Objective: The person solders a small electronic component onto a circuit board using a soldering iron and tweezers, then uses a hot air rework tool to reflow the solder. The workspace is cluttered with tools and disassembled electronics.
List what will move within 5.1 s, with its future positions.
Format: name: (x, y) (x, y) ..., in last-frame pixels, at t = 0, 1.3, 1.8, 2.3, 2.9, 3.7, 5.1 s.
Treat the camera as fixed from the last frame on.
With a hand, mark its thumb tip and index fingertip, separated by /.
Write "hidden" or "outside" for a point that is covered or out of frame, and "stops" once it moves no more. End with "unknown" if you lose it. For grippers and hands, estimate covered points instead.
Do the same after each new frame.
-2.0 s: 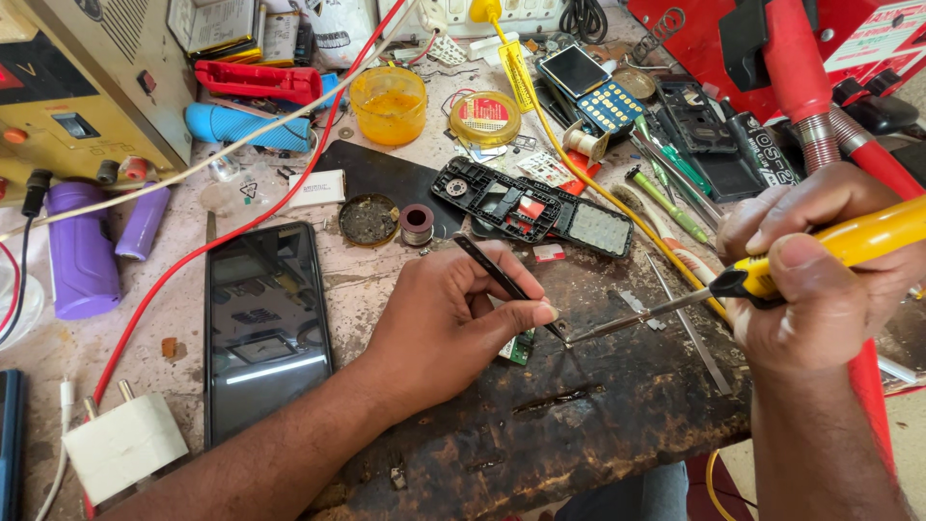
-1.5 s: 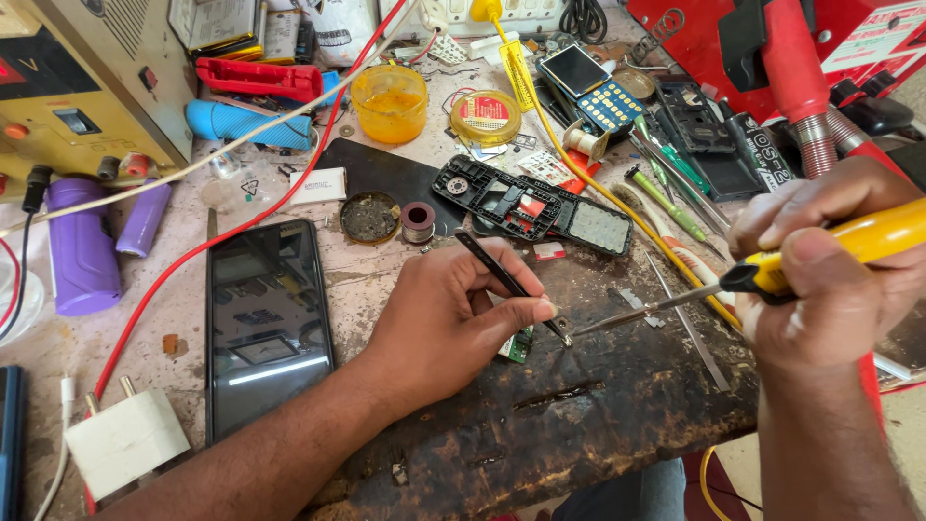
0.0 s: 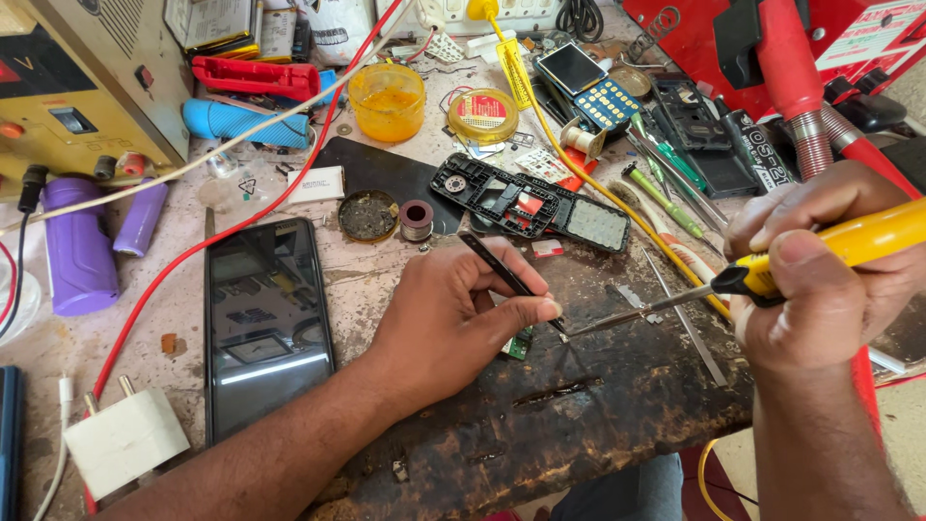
yellow soldering iron: (762, 274) (741, 275) (736, 274) (737, 271) (734, 273) (730, 272) (727, 264)
right hand: (798, 235)/(785, 254) (773, 238)/(766, 256) (764, 236)/(757, 255) (763, 230)/(757, 251) (766, 235)/(761, 255) (757, 242)/(752, 248) (752, 227)/(752, 244)

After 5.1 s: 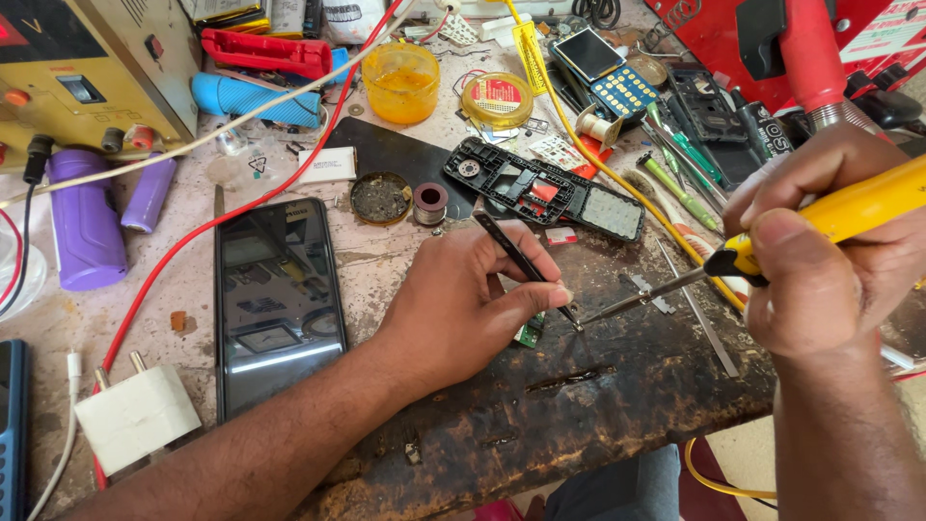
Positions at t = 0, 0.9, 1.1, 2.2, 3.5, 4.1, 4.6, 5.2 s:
yellow soldering iron: (752, 253) (753, 255) (755, 252) (775, 265) (780, 273) (775, 271) (772, 264) (768, 259)
black tweezers: (528, 268) (528, 269) (529, 269) (522, 277) (525, 294) stops
left hand: (561, 298)/(542, 286) (560, 297)/(540, 286) (561, 298)/(540, 284) (561, 307)/(536, 284) (559, 320)/(541, 309) stops
right hand: (783, 215)/(778, 234) (783, 215)/(776, 235) (789, 212)/(779, 231) (818, 225)/(809, 244) (826, 232)/(806, 253) (821, 232)/(806, 257) (810, 220)/(801, 246) (803, 216)/(796, 234)

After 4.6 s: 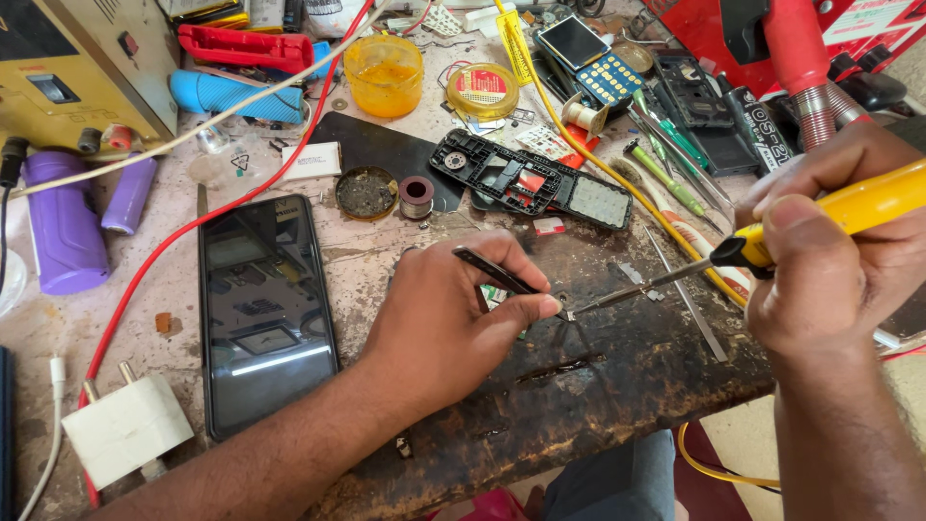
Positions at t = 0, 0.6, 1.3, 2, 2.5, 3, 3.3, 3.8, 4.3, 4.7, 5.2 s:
black tweezers: (511, 281) (511, 279) (512, 278) (513, 279) (523, 285) (518, 283) (517, 283) (517, 280) (520, 280) (522, 281) (530, 289)
left hand: (550, 308)/(528, 294) (548, 308)/(527, 294) (548, 310)/(526, 293) (550, 310)/(529, 293) (570, 311)/(544, 293) (559, 303)/(542, 293) (560, 303)/(542, 290) (557, 304)/(537, 292) (560, 304)/(541, 291) (558, 305)/(541, 293) (567, 311)/(546, 297)
right hand: (794, 199)/(786, 225) (787, 196)/(781, 214) (780, 197)/(775, 217) (805, 200)/(795, 217) (800, 198)/(787, 222) (808, 198)/(796, 225) (806, 203)/(795, 222) (805, 205)/(799, 229) (803, 197)/(792, 224) (803, 206)/(793, 227) (812, 204)/(805, 229)

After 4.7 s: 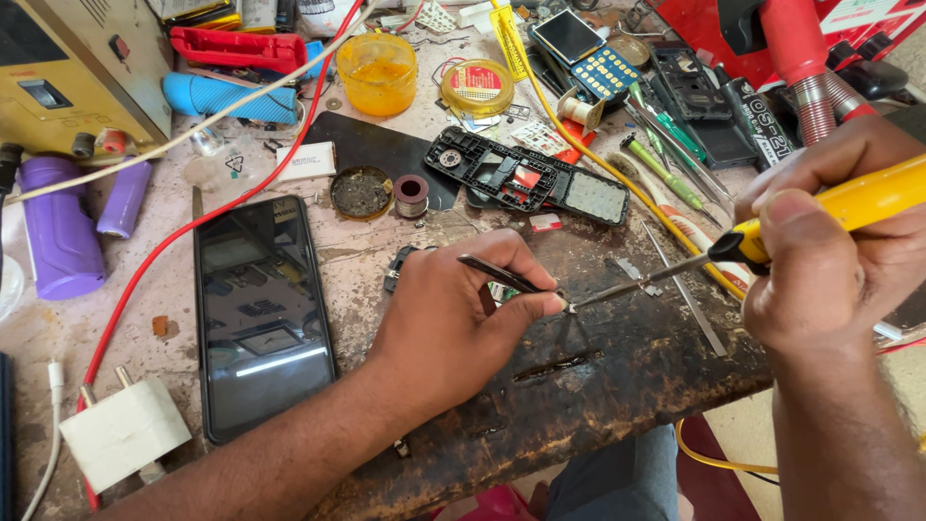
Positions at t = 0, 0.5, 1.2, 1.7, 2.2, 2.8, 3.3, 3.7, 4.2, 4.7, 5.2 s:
black tweezers: (514, 281) (521, 289) (527, 291) (527, 291) (528, 296) (538, 308) stops
left hand: (550, 304)/(533, 292) (559, 310)/(538, 296) (567, 310)/(548, 295) (563, 313)/(545, 298) (560, 316)/(546, 300) (570, 321)/(555, 306) stops

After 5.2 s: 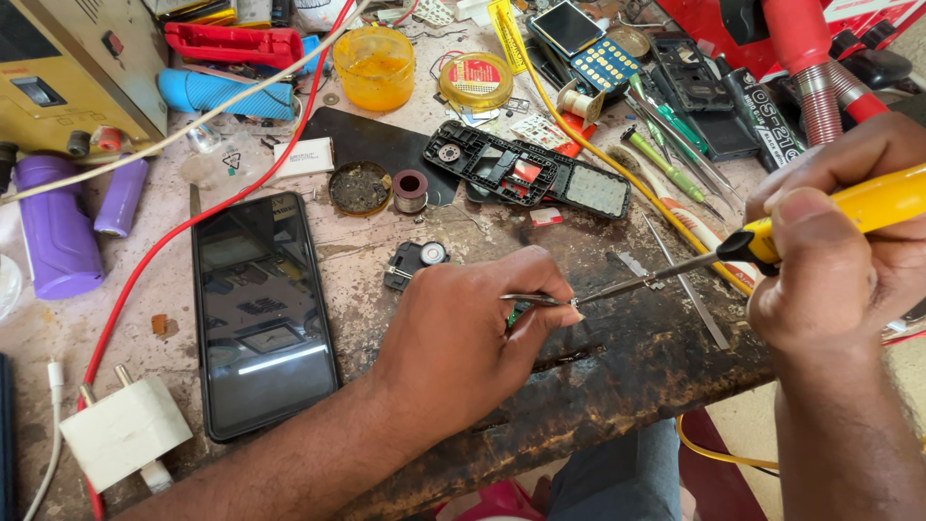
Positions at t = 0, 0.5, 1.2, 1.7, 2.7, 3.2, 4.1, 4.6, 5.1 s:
yellow soldering iron: (765, 239) (767, 235) (764, 235) (754, 231) stops
right hand: (805, 197)/(797, 219) (804, 195)/(801, 216) (798, 193)/(796, 216) (789, 186)/(785, 210) (784, 187)/(776, 208) (782, 183)/(776, 206) (771, 177)/(768, 202) stops

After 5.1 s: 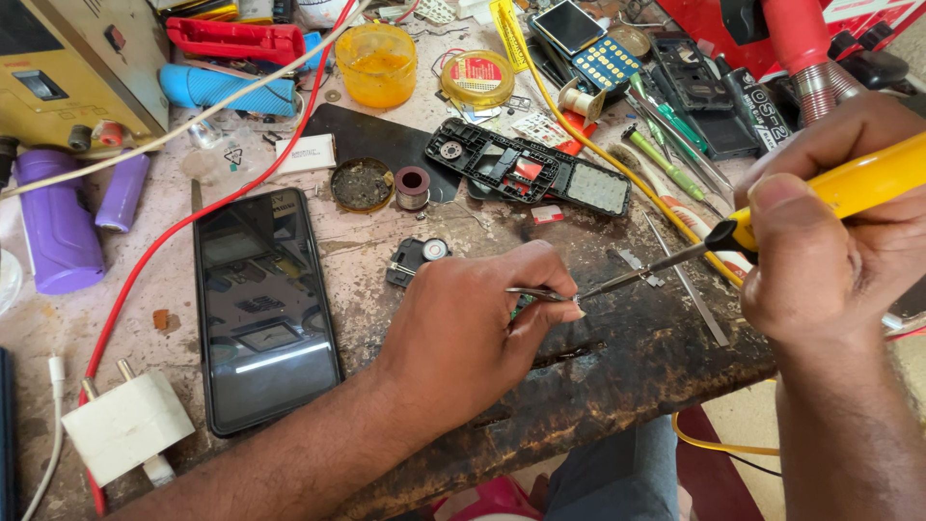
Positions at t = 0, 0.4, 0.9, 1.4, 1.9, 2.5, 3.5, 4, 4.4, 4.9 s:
yellow soldering iron: (752, 227) (755, 228) (757, 232) (761, 227) (766, 226) (766, 229) outside outside outside outside
black tweezers: (540, 292) (541, 292) (542, 292) (532, 281) (531, 277) (530, 277) (522, 264) (494, 195) (494, 194) (558, 233)
tiny silver component: (576, 298) (577, 298) (578, 300) (582, 299) (589, 297) (589, 297) (624, 304) (624, 304) (624, 304) hidden
left hand: (565, 310)/(560, 292) (567, 311)/(559, 292) (569, 311)/(560, 292) (573, 306)/(553, 285) (572, 302)/(552, 283) (570, 303)/(553, 284) (565, 294)/(545, 266) (522, 210)/(497, 180) (521, 206)/(491, 152) (579, 262)/(581, 222)
right hand: (780, 180)/(775, 201) (789, 181)/(781, 206) (790, 184)/(786, 201) (792, 184)/(783, 204) (795, 188)/(785, 207) (797, 186)/(788, 209) outside outside outside (594, 285)/(594, 206)

